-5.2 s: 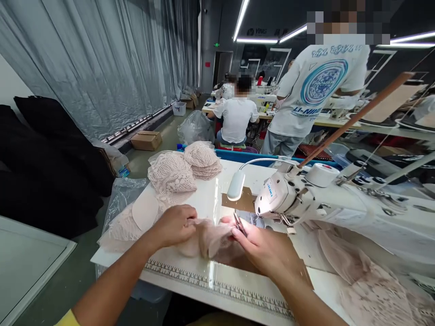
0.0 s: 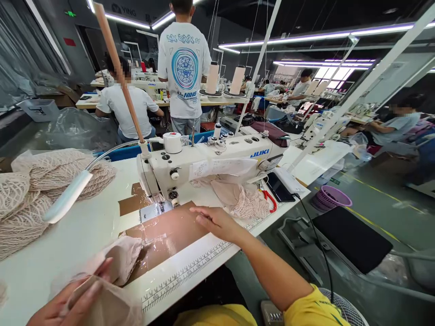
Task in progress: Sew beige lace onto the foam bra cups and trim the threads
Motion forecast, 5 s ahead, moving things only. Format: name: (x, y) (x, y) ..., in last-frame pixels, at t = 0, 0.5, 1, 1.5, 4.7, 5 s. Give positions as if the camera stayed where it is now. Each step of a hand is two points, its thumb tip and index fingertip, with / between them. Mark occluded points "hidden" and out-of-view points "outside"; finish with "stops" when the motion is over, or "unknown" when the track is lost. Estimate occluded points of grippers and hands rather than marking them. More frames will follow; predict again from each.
beige lace-covered foam bra cup: hidden (134, 307) (138, 308) (141, 309) (145, 305) (155, 316)
beige lace-covered foam bra cup: hidden (128, 257) (120, 258) (111, 260) (87, 264) (87, 264)
metal thread snips: (201, 215) (156, 260) (162, 248) hidden (216, 213) (216, 213)
right hand: (198, 218)/(189, 210) (170, 265)/(152, 262) (178, 247)/(161, 249) (162, 263)/(149, 264) unknown

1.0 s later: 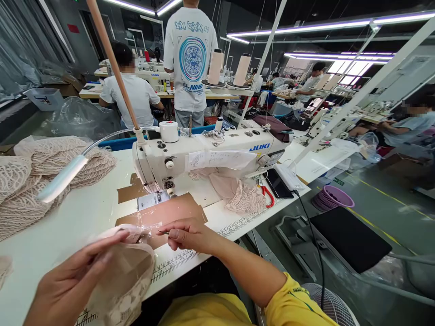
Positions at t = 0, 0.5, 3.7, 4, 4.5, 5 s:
beige lace-covered foam bra cup: (129, 286) (133, 287) (136, 284) (144, 293) (143, 325) (145, 267)
beige lace-covered foam bra cup: (115, 240) (107, 241) (65, 229) stops
metal thread snips: (156, 234) hidden (213, 205) stops
right hand: (169, 232)/(155, 234) (153, 246)/(141, 247) unknown

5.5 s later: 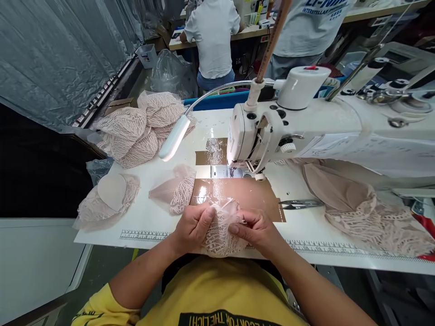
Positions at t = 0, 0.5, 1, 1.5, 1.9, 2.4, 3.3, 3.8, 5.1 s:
beige lace-covered foam bra cup: (222, 228) (217, 218) (217, 226) (215, 231) (216, 230) (219, 223) (213, 179) (212, 180) (210, 173)
left hand: (210, 207)/(202, 224) (194, 197)/(195, 182) (217, 235)/(228, 221) (217, 217)/(216, 222) (221, 215)/(213, 220) (226, 212)/(216, 217) (235, 198)/(227, 207) (228, 184)/(233, 181) (224, 179)/(230, 173)
right hand: (231, 226)/(233, 233) (230, 218)/(228, 221) (226, 214)/(225, 220) (222, 215)/(229, 224) (224, 213)/(226, 218) (228, 212)/(232, 217) (242, 195)/(233, 197) (245, 189)/(232, 184) (243, 189)/(230, 180)

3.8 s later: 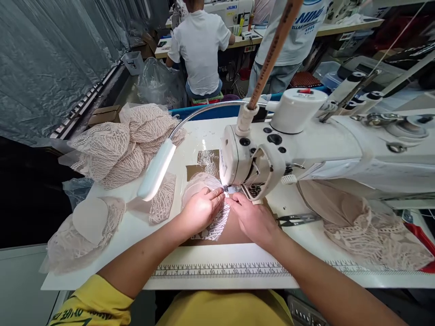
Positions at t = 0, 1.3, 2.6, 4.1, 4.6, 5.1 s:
beige lace-covered foam bra cup: (205, 205) (204, 196) (158, 212) stops
beige lace-covered foam bra cup: (156, 201) (156, 201) (128, 223) (240, 287) (248, 324) (241, 275)
left hand: (222, 203)/(227, 197) (218, 197)/(224, 189) (103, 239)/(111, 227) (213, 256)/(209, 256) (213, 316)/(240, 267) (212, 283)/(217, 254)
right hand: (241, 207)/(226, 201) (238, 207)/(224, 196) (230, 245)/(208, 235) (259, 274)/(268, 291) unknown

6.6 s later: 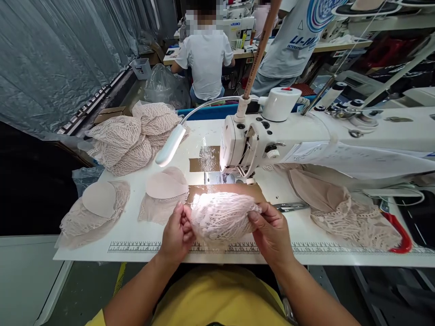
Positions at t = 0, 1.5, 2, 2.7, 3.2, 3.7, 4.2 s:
beige lace-covered foam bra cup: (222, 217) (219, 242) (221, 241) (199, 191) (203, 191) (204, 182) (203, 181)
left hand: (180, 203)/(193, 218) (221, 222)/(220, 223) (223, 216)/(219, 224) (213, 189)/(215, 195) (227, 197)/(225, 202) (223, 189)/(226, 187) (219, 185)/(223, 178)
right hand: (246, 213)/(251, 218) (226, 214)/(231, 224) (226, 214)/(233, 221) (242, 196)/(235, 199) (238, 198)/(226, 196) (238, 194)/(224, 186) (240, 196)/(224, 188)

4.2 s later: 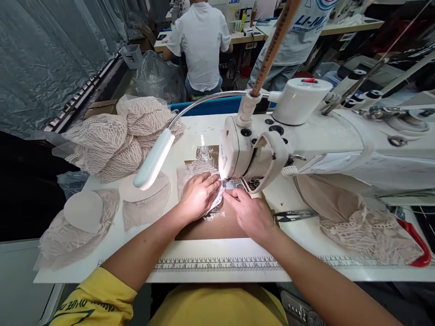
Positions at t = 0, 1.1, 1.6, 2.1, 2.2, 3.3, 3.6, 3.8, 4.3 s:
beige lace-covered foam bra cup: (200, 187) (203, 239) (205, 236) (211, 233) (210, 230) (205, 214) stops
left hand: (218, 192)/(222, 183) (214, 210)/(202, 205) (202, 203)/(207, 201) (219, 208)/(224, 195) (219, 207)/(224, 193) (215, 210)/(213, 214) (212, 212)/(213, 214) (214, 219)/(222, 216) (218, 224)/(230, 216)
right hand: (241, 204)/(224, 194) (232, 211)/(221, 211) (232, 211)/(225, 212) (239, 206)/(227, 200) (238, 205)/(228, 200) (244, 202)/(232, 200) (240, 223)/(227, 220) (244, 230)/(229, 225) (246, 230)/(230, 226)

